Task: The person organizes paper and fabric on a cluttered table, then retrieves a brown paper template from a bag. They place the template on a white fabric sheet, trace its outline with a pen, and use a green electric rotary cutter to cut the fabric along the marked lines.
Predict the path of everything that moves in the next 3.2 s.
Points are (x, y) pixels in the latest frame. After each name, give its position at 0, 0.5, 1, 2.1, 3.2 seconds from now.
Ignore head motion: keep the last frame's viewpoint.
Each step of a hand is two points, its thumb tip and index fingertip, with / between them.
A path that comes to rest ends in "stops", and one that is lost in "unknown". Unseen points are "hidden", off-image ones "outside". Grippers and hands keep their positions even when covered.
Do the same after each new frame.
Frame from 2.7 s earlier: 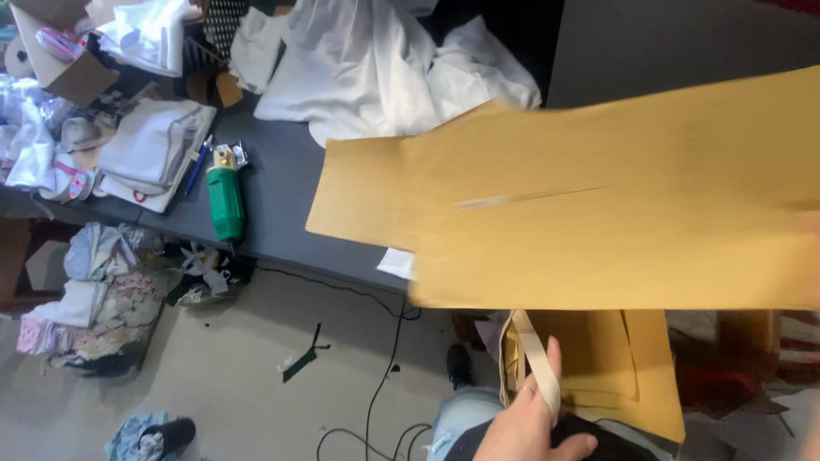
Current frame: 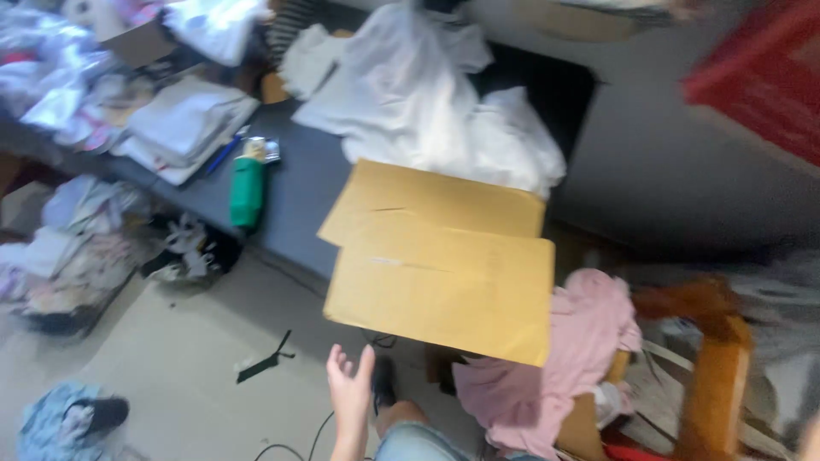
brown paper template with handwriting: (439, 289) (448, 272) (339, 213) (171, 130) (171, 130)
brown paper template with white label: (436, 202) (398, 161) (286, 103) (215, 176) (215, 176)
large white fabric sheet: (423, 102) (423, 102) (423, 102) (461, 167) (442, 175)
left hand: (367, 350)/(336, 347) (349, 245)/(324, 194) (225, 186)/(225, 176) unknown
right hand: (714, 336)/(737, 311) (524, 291)/(551, 276) (434, 228)/(444, 231) (480, 261)/(501, 252) (508, 255)/(522, 255)

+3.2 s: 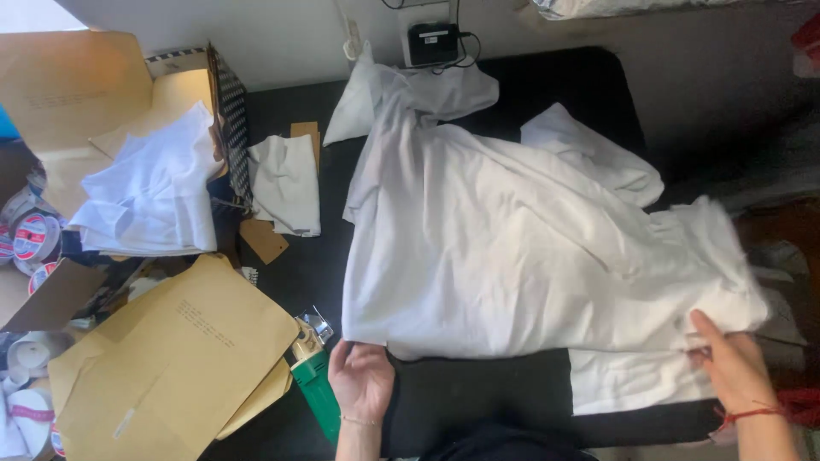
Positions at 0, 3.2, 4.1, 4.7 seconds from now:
large white fabric sheet: (525, 243) (527, 268) (511, 233) (513, 238)
left hand: (344, 338)/(349, 323) (377, 374)/(377, 361) (320, 220)/(314, 205) (394, 330)/(368, 312)
right hand: (696, 317)/(703, 306) (664, 373)/(670, 355) (471, 384)/(470, 375) (573, 255)/(582, 226)

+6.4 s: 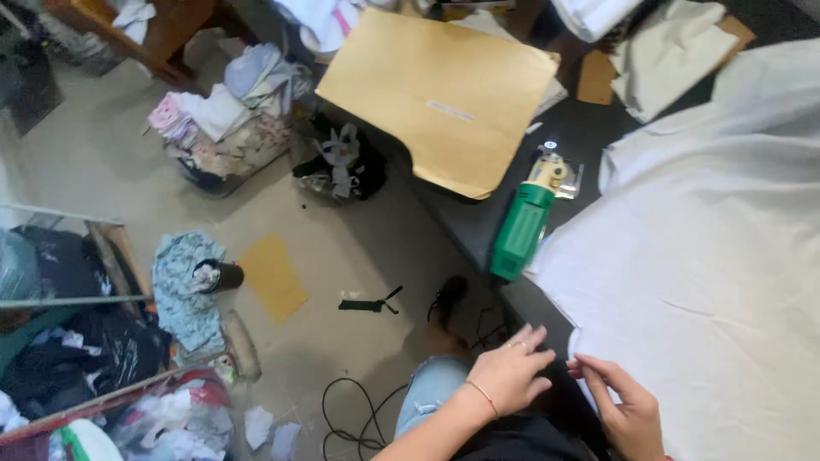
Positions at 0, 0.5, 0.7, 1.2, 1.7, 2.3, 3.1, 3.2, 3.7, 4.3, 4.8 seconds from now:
brown paper template with white label: (438, 100) (438, 92) (447, 104) (720, 365) (678, 349) (655, 343) (661, 349) (661, 348) (696, 333) stops
blue pen with white cap: (532, 128) (532, 128) (532, 128) (532, 128) (532, 128) (515, 138) (590, 215) (618, 253) (696, 394) outside outside
left hand: (545, 384)/(551, 349) (455, 310)/(472, 301) (430, 289)/(446, 283) (567, 288)/(579, 295) (497, 161)/(498, 142) (495, 154)/(490, 148) (566, 227)/(568, 225) (585, 250)/(589, 250) (663, 366)/(668, 360) outside/(775, 456) outside
right hand: (585, 374)/(576, 357) (465, 147)/(531, 119) (513, 145)/(550, 120) outside outside outside outside outside (683, 391)/(687, 385) outside outside

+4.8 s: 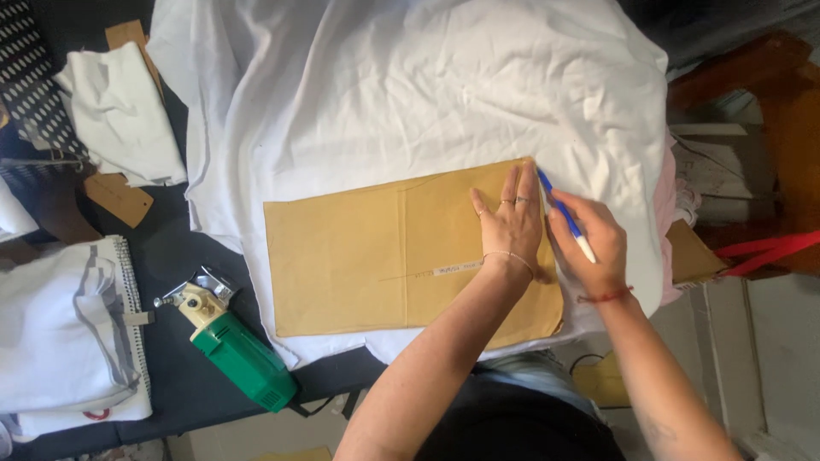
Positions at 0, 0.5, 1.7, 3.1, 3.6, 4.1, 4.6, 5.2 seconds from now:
blue pen with white cap: (564, 214) (626, 362) (578, 177) (311, 225) (360, 325) (510, 340) (532, 342) (635, 316)
left hand: (537, 284)/(533, 182) (520, 278)/(510, 206) (357, 260)/(292, 217) (290, 311)/(297, 312) (276, 314)/(289, 316) (337, 312)/(341, 312) (456, 327)/(447, 304) (484, 350)/(454, 299)
right hand: (551, 215)/(553, 199) (601, 348)/(607, 333) (549, 174)/(554, 174) (284, 256)/(287, 242) (341, 343)/(332, 338) (494, 348)/(484, 344) (514, 352)/(507, 351) (612, 324)/(605, 328)

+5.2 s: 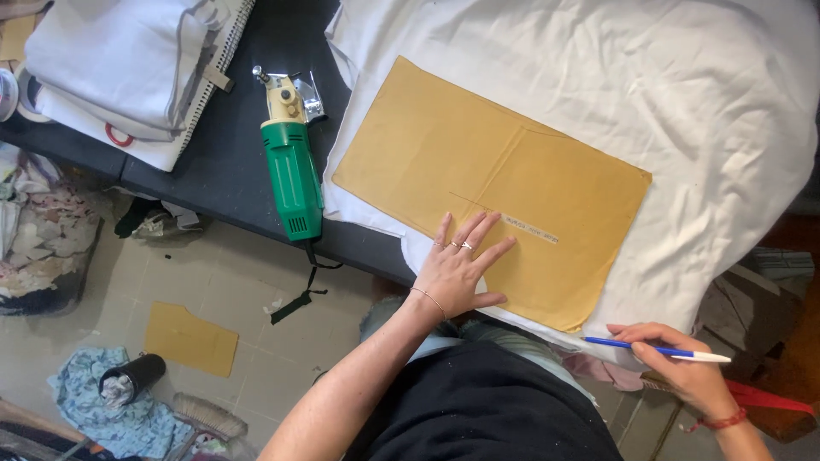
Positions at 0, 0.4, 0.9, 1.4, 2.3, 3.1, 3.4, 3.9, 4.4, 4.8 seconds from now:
brown paper template with white label: (493, 190) (493, 190) outside outside outside hidden hidden hidden hidden hidden
blue pen with white cap: (655, 350) (673, 300) (533, 223) (326, 80) stops
green electric rotary cutter: (291, 164) (291, 164) (291, 164) (291, 164) (294, 170) outside (566, 457) (573, 445) (599, 421) (623, 366)
black power cord: (320, 262) (320, 262) (320, 262) (320, 262) (320, 262) (320, 262) (320, 262) (504, 460) (519, 452) (539, 424)
left hand: (503, 302)/(513, 239) (510, 307)/(526, 280) (232, 65)/(218, 69) unknown
right hand: (630, 344)/(619, 346) (659, 275)/(646, 291) (495, 218)/(510, 200) (305, 99)/(319, 81) (265, 182)/(309, 144) (533, 460)/(543, 442) (547, 449)/(555, 432) (556, 436)/(565, 419) (576, 410)/(588, 408) (600, 356)/(610, 351)

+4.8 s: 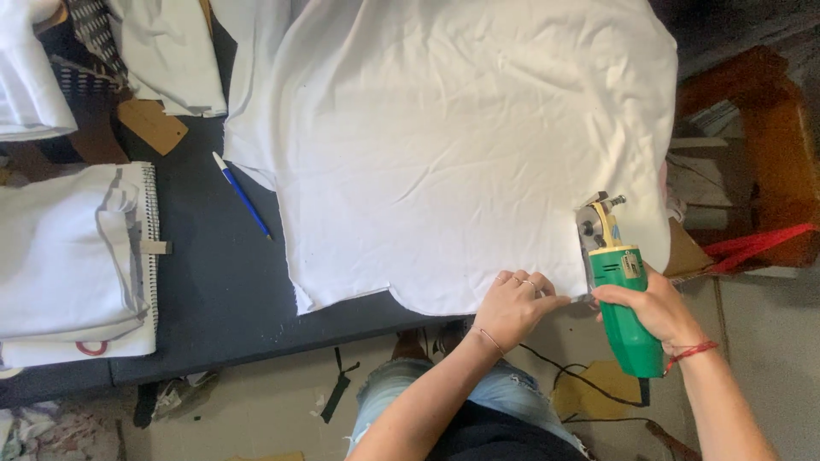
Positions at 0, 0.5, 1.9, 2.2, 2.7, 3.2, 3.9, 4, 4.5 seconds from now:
green electric rotary cutter: (620, 288) (608, 203) (581, 100) (543, 98) (488, 100) (424, 106) (351, 112) (348, 112) (595, 163)
black power cord: (583, 380) (599, 310) (570, 227) (551, 220) (507, 221) (471, 224) (450, 235) (449, 239) (528, 274)
left hand: (541, 300)/(567, 299) (560, 309)/(584, 289) (492, 311)/(494, 321) (466, 326)/(471, 335) (438, 340)/(443, 349) (420, 354)/(428, 361) (399, 361)/(405, 364) (401, 358)/(405, 362) (490, 358)/(473, 362)
right hand: (595, 292)/(602, 282) (581, 202)/(586, 201) (592, 122)/(554, 106) (550, 123)/(524, 113) (490, 127)/(469, 117) (416, 136)/(400, 123) (336, 147)/(337, 134) (335, 147)/(332, 133) (603, 214)/(569, 172)

